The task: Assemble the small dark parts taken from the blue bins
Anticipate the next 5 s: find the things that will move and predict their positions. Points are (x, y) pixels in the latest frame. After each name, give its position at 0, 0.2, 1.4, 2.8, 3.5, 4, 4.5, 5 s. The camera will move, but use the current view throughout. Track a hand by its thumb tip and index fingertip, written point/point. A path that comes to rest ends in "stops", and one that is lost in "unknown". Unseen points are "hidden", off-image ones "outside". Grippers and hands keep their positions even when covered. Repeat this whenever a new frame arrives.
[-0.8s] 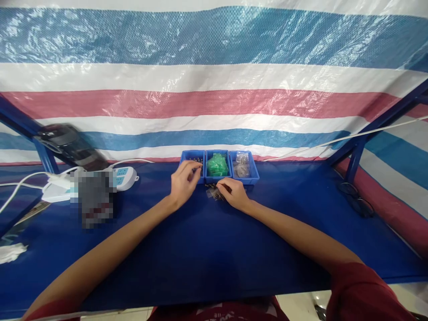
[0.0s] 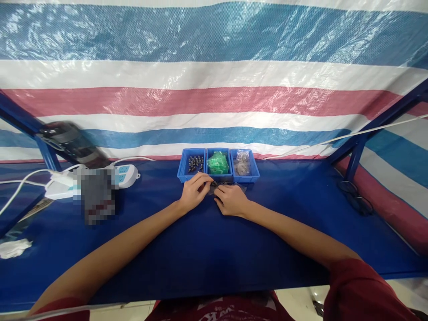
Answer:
right hand: (216, 200)/(217, 196) (217, 200)/(216, 197) (224, 187)/(222, 188) (224, 183)/(222, 182) stops

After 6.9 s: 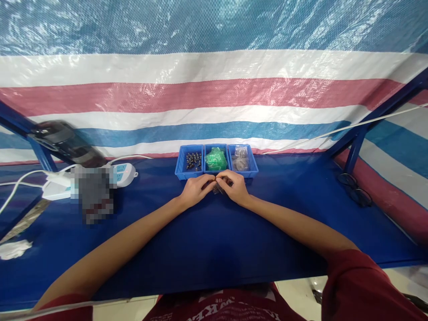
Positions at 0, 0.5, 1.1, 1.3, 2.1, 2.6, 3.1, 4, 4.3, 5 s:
left hand: (215, 184)/(216, 180) (216, 184)/(218, 181) (216, 185)/(218, 180) (216, 185)/(217, 181) (216, 185)/(217, 182) (218, 186)/(215, 187) stops

